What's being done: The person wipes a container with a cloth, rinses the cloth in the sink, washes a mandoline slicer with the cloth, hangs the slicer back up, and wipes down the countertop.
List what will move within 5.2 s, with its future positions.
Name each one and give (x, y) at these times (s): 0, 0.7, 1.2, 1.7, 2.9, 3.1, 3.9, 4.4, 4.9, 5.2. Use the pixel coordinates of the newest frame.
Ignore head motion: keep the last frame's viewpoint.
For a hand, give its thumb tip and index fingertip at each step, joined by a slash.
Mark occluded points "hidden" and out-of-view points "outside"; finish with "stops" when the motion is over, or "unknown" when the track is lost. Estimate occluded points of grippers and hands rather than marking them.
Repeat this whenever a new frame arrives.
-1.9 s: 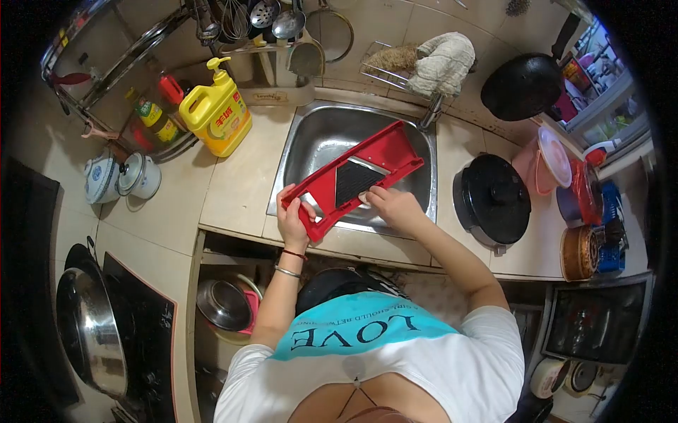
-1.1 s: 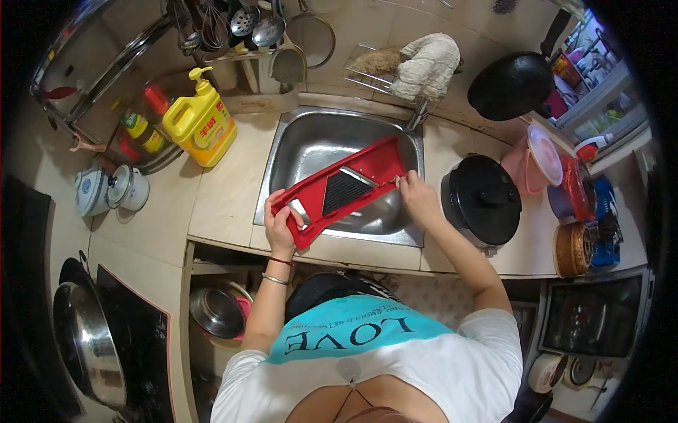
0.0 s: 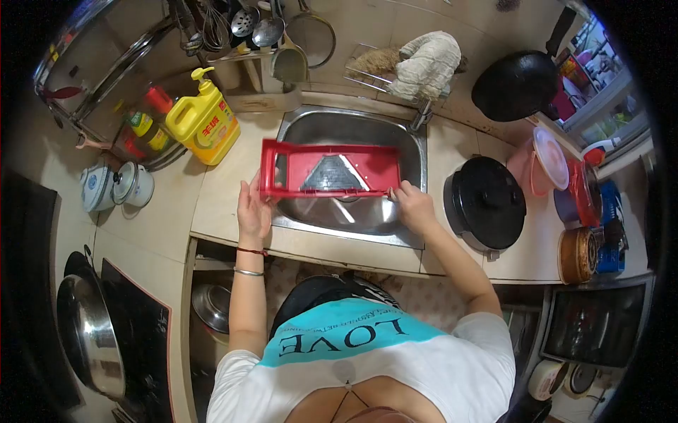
red mandoline slicer: (331, 170) (297, 169) (305, 169) (315, 166) stops
small patterned dishcloth: (393, 194) (345, 220) (364, 191) (346, 225) (343, 232) (345, 231) (353, 224) (345, 223) (350, 239) (349, 242)
left hand: (244, 181)/(268, 170) (334, 204)/(342, 214) (323, 207)/(328, 213) (331, 213)/(335, 220) (328, 212)/(330, 217) (329, 213)/(331, 217) (325, 210)/(326, 217) stops
right hand: (395, 197)/(398, 195) (350, 226)/(353, 223) (359, 206)/(365, 197) (356, 237)/(356, 229) (351, 236)/(351, 230) (356, 225)/(361, 220) (360, 222)/(357, 214) (348, 227)/(349, 222) stops

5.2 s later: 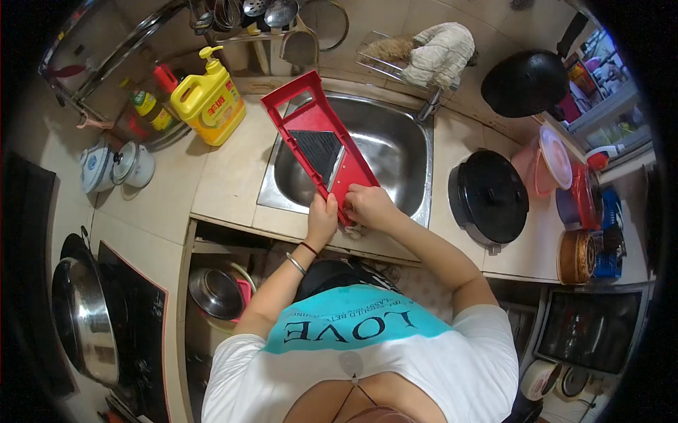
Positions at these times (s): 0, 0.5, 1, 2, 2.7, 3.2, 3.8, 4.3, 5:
red mandoline slicer: (320, 148) (312, 149) (312, 151) (321, 151) (312, 150) (314, 150) (326, 150) (327, 152) (337, 153)
small patterned dishcloth: (354, 227) (360, 214) (419, 191) (369, 191) (403, 180) (393, 170) (369, 180) (357, 158) (364, 158)
right hand: (350, 212)/(354, 206) (360, 187)/(364, 187) (428, 169)/(425, 171) (367, 192)/(373, 191) (405, 176)/(409, 175) (392, 173)/(400, 162) (367, 190)/(366, 174) (352, 162)/(363, 152) (358, 162)/(368, 157)

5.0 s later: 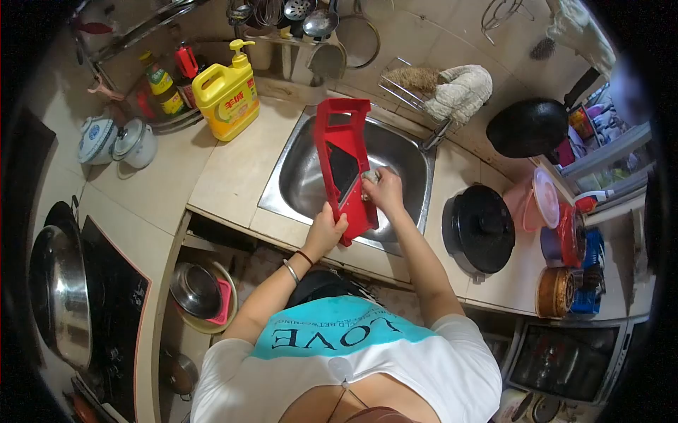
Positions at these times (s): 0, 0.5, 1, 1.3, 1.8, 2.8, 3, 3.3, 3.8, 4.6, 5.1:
red mandoline slicer: (345, 169) (345, 169) (348, 170) (346, 170) (343, 167) (345, 170) (340, 166) (325, 164) (333, 158) (335, 153) (364, 180)
small patterned dishcloth: (370, 178) (367, 168) (371, 165) (367, 169) (377, 200) (369, 212) (381, 222) (443, 153) (427, 161) (395, 177) (374, 166)
left hand: (345, 215)/(335, 212) (346, 215)/(335, 210) (347, 215)/(336, 211) (345, 215)/(333, 214) (344, 213)/(334, 211) (345, 215)/(333, 213) (343, 212)/(332, 211) (335, 193)/(337, 201) (356, 186)/(360, 187) (365, 180)/(364, 182) (356, 199)/(359, 211)
right hand: (363, 181)/(373, 177) (365, 165)/(370, 169) (368, 170)/(376, 166) (362, 178)/(371, 170) (376, 205)/(383, 190) (364, 221)/(370, 220) (385, 210)/(385, 218) (455, 137)/(445, 139) (448, 131)/(449, 136) (399, 162)/(396, 159) (375, 151)/(371, 156)

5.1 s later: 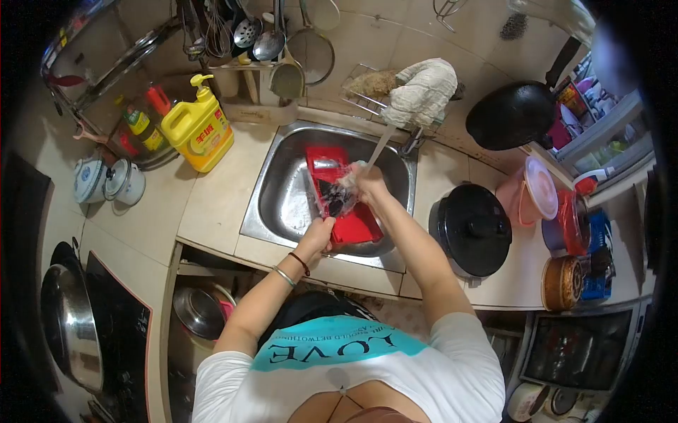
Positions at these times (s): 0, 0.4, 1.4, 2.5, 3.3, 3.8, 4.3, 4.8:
red mandoline slicer: (339, 197) (344, 215) outside outside (411, 4) stops
small patterned dishcloth: (351, 180) (350, 192) (347, 220) (349, 219) (351, 203) (340, 204) (343, 207) (347, 210)
left hand: (332, 217)/(337, 229) (324, 223)/(327, 234) (369, 76)/(342, 63) (389, 39)/(382, 30) (346, 184)/(356, 187) (341, 187)/(346, 190) (343, 202)/(352, 210) (351, 210)/(350, 207)
right hand: (350, 164)/(347, 170) (365, 164)/(373, 171) (339, 222)/(346, 224) (343, 220)/(350, 222) (400, 160)/(401, 156) (387, 155)/(399, 147) (346, 204)/(334, 208) (359, 208)/(343, 209)

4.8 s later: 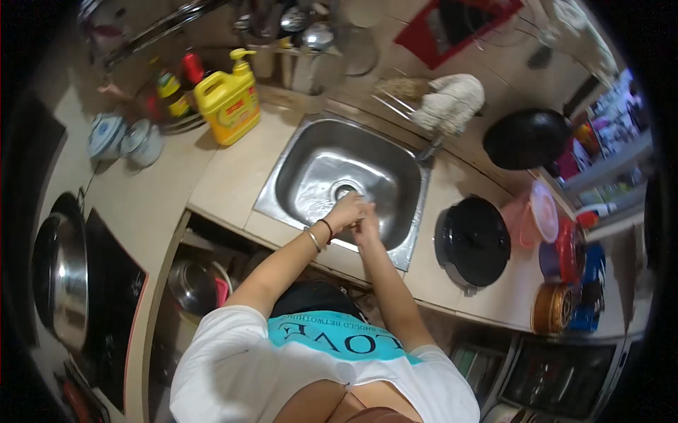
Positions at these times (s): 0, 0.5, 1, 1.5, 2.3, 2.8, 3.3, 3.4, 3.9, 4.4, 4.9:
small patterned dishcloth: (360, 203) (278, 187) (192, 200) (271, 207) (281, 214) (402, 260) (312, 239) (299, 223) (356, 266) (205, 206) (334, 137)
yellow dish soap jug: (229, 105) (229, 105) (229, 105) (229, 105) (229, 105) (229, 105) (229, 105) (229, 105) (229, 105) (182, 92) (126, 179)
left hand: (364, 203)/(364, 201) (247, 172)/(237, 167) (179, 187)/(160, 180) (285, 212)/(267, 184) (248, 181)/(260, 177) (237, 196)/(239, 191) (238, 200)/(241, 194) (237, 201)/(240, 195) (216, 142)/(189, 125) (150, 91)/(146, 88) (103, 181)/(98, 183)
right hand: (371, 203)/(356, 202) (317, 174)/(308, 186) (231, 203)/(235, 193) (330, 226)/(329, 226) (281, 222)/(283, 210) (401, 273)/(405, 260) (309, 249)/(316, 232) (302, 231)/(304, 218) (362, 278)/(359, 260) (202, 218)/(195, 201) (325, 143)/(331, 133)

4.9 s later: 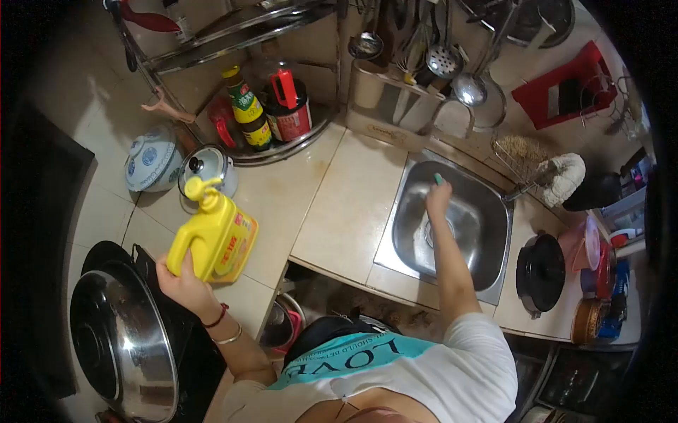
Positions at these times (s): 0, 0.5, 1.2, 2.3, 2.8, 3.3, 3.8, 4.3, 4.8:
small patterned dishcloth: (439, 180) (339, 149) (439, 149) (435, 168) (552, 297) (570, 312) (499, 262) (527, 199) (553, 246)
yellow dish soap jug: (215, 239) (228, 233) (345, 140) (354, 128) stops
black pressure cooker: (540, 274) (540, 274) (540, 274) (540, 274) (540, 274) (544, 277) (443, 252) (344, 240) (334, 231)
left hand: (186, 249)/(178, 253) (203, 245)/(196, 248) (330, 126)/(326, 125) (527, 350)/(521, 352) (539, 280)/(543, 268) (552, 284)/(559, 266) (451, 258)/(457, 231) (344, 242)/(330, 217) (328, 231)/(315, 205)
right hand: (430, 185)/(434, 175) (344, 155)/(341, 142) (437, 152)/(439, 145) (443, 172)/(440, 166) (553, 303)/(554, 296) (570, 315)/(572, 314) (509, 256)/(504, 254) (527, 209)/(529, 202) (551, 245)/(553, 240)

